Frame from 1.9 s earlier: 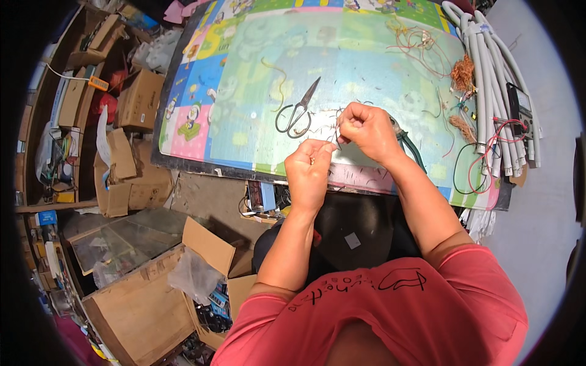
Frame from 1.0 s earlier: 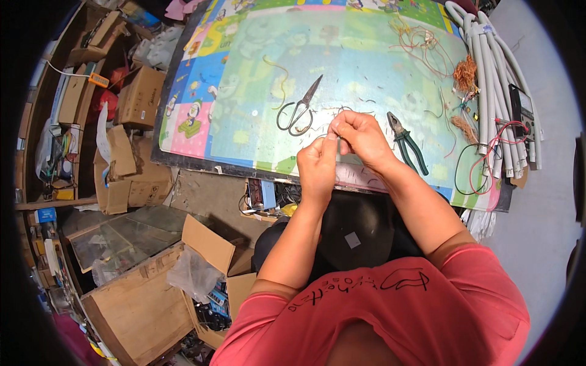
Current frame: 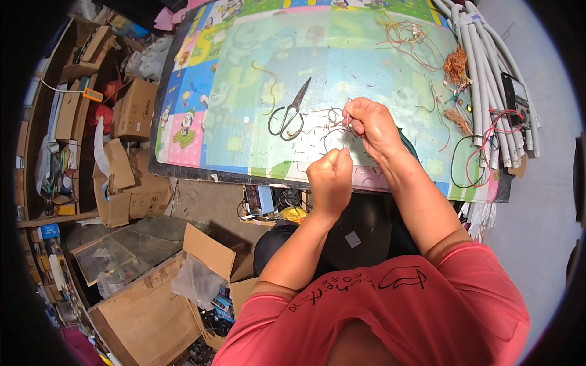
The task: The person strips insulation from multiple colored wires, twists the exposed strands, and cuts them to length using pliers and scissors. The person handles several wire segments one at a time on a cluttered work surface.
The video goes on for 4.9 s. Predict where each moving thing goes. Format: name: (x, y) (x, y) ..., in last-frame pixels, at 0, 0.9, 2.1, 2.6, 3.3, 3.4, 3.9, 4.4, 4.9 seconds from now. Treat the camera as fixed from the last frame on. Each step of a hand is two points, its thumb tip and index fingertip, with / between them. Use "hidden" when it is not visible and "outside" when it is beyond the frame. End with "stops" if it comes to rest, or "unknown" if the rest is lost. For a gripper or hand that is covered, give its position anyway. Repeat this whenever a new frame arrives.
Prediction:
thin black wire with copper strands: (344, 135) (340, 134) (315, 131) (319, 134) (343, 132) (346, 132) (364, 134) (339, 129) (324, 131)
left hand: (344, 151)/(337, 174) (320, 142)/(330, 161) (305, 134)/(306, 136) (324, 137)/(327, 146) (343, 143)/(343, 152) (343, 144)/(343, 155) (357, 159)/(356, 167) (328, 142)/(338, 145) (314, 139)/(325, 141)
right hand: (348, 109)/(345, 113) (346, 104)/(340, 112) (325, 137)/(327, 135) (324, 130)/(327, 135) (344, 108)/(344, 115) (346, 105)/(346, 115) (374, 91)/(370, 97) (343, 97)/(329, 116) (326, 123)/(326, 132)

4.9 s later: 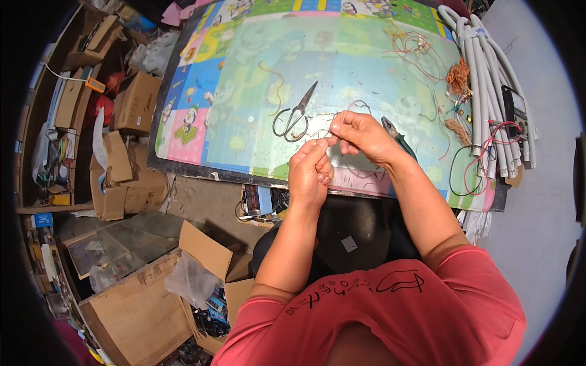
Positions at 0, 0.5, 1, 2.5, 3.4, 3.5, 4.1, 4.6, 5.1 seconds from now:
thin black wire with copper strands: (331, 134) (337, 132) (330, 141) (351, 142) (332, 140) (336, 139) (350, 140) (365, 145) (351, 175)
left hand: (321, 140)/(332, 143) (325, 143)/(334, 147) (329, 141)/(334, 156) (347, 160)/(347, 182) (327, 144)/(326, 163) (335, 146)/(338, 162) (348, 154)/(353, 173) (358, 169)/(358, 192) (343, 176)/(335, 200)
right hand: (334, 126)/(333, 135) (340, 117)/(343, 127) (330, 135)/(334, 141) (356, 107)/(355, 117) (333, 124)/(329, 134) (334, 124)/(330, 132) (348, 113)/(347, 122) (373, 98)/(372, 104) (389, 86)/(387, 94)

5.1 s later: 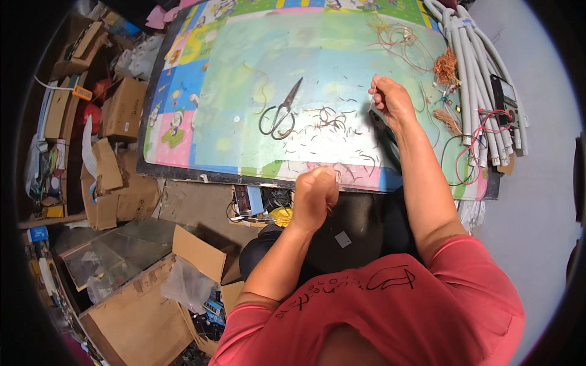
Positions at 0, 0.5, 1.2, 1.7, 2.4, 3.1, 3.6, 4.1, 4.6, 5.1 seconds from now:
thin black wire with copper strands: (339, 170) (295, 156) (302, 159) (296, 140) (307, 147) (304, 139) (309, 141) (308, 139) (302, 142) (304, 137)
left hand: (331, 172)/(324, 196) (272, 145)/(270, 173) (255, 135)/(260, 160) (277, 133)/(282, 123) (308, 150)/(304, 151) (303, 142)/(310, 143) (309, 144)/(312, 147) (309, 142)/(315, 147) (298, 147)/(304, 145) (299, 143)/(301, 139)
right hand: (375, 79)/(373, 87) (343, 143)/(330, 128) (316, 151)/(304, 153) (309, 144)/(309, 140) (321, 144)/(319, 140) (315, 138)/(312, 137) (317, 143)/(320, 137) (315, 139)/(321, 140) (352, 97)/(353, 104) (314, 139)/(318, 136)

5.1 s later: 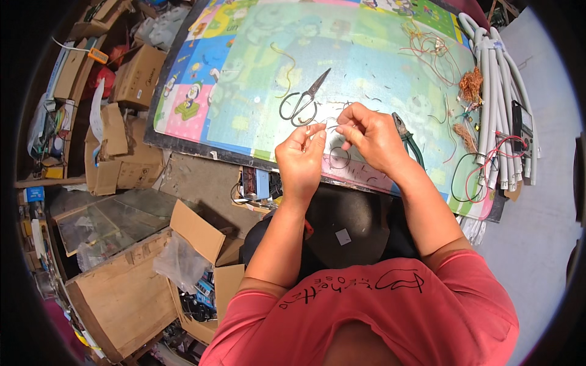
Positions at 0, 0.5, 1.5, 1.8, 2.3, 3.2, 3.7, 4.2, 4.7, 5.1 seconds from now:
thin black wire with copper strands: (330, 127) (328, 131) (324, 133) (328, 132) (334, 134) (329, 135) (335, 136) (341, 128) (326, 128) (334, 121)
left hand: (324, 132)/(326, 128) (323, 133)/(327, 132) (327, 137)/(331, 136) (329, 137)/(333, 136) (333, 138)/(337, 139) (325, 133)/(335, 142) (337, 140)/(335, 144) (341, 137)/(342, 140) (323, 135)/(332, 134) (323, 132)/(335, 134)
right hand: (340, 131)/(344, 129) (338, 135)/(337, 130) (378, 101)/(380, 109) (356, 125)/(351, 117) (348, 134)/(352, 129) (339, 138)/(336, 134) (345, 137)/(348, 135) (351, 123)/(357, 123) (379, 105)/(385, 110) (344, 128)/(346, 123)

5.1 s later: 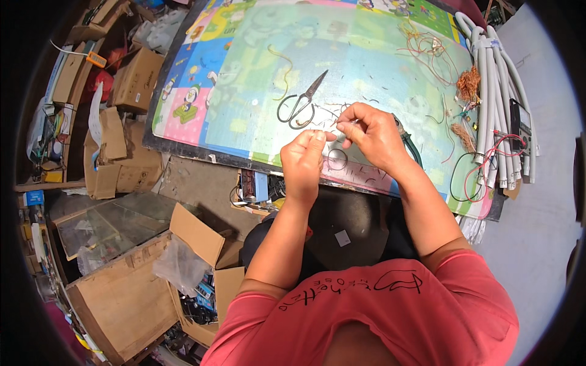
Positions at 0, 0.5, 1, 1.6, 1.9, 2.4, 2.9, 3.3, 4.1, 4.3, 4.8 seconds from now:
thin black wire with copper strands: (331, 124) (324, 131) (330, 138) (331, 135) (321, 135) (328, 135) (325, 134) (317, 137) (305, 139) (309, 141) (314, 144)
left hand: (321, 135)/(332, 137) (329, 135)/(328, 126) (328, 134)/(333, 138) (334, 138)/(338, 140) (322, 138)/(327, 138) (328, 141)/(331, 141) (326, 142)/(329, 148) (303, 127)/(311, 137) (288, 131)/(288, 150) (290, 129)/(289, 148) (292, 128)/(290, 149)
right hand: (341, 130)/(343, 125) (342, 132)/(343, 129) (339, 135)/(340, 131) (347, 129)/(350, 129) (373, 107)/(377, 111) (346, 137)/(344, 131) (335, 136)/(337, 138) (329, 137)/(329, 141) (369, 110)/(373, 110) (339, 138)/(332, 126) (326, 145)/(326, 137)

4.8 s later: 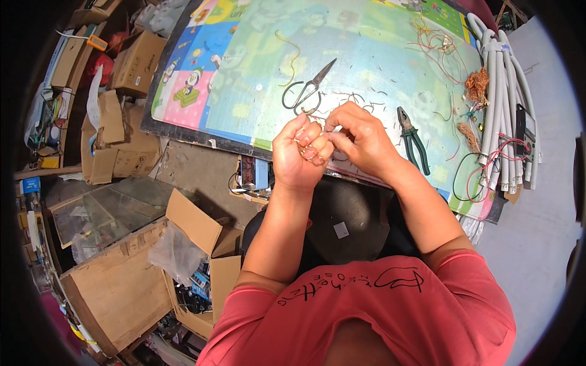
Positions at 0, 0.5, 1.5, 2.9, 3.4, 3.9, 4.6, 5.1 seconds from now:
thin black wire with copper strands: (321, 132) (327, 133) (335, 126) (329, 134) (333, 130) (335, 130) (342, 131) (352, 131)
left hand: (299, 114)/(296, 136) (308, 116)/(308, 128) (333, 131)/(339, 133) (329, 133)/(334, 142) (333, 131)/(337, 141) (334, 133)/(330, 147) (336, 137)/(335, 147) (338, 144)/(337, 151)
right hand: (334, 134)/(334, 126) (343, 133)/(339, 128) (348, 127)/(343, 120) (387, 90)/(387, 97) (344, 132)/(341, 127) (343, 128)/(347, 127) (361, 111)/(362, 110) (377, 95)/(380, 95)

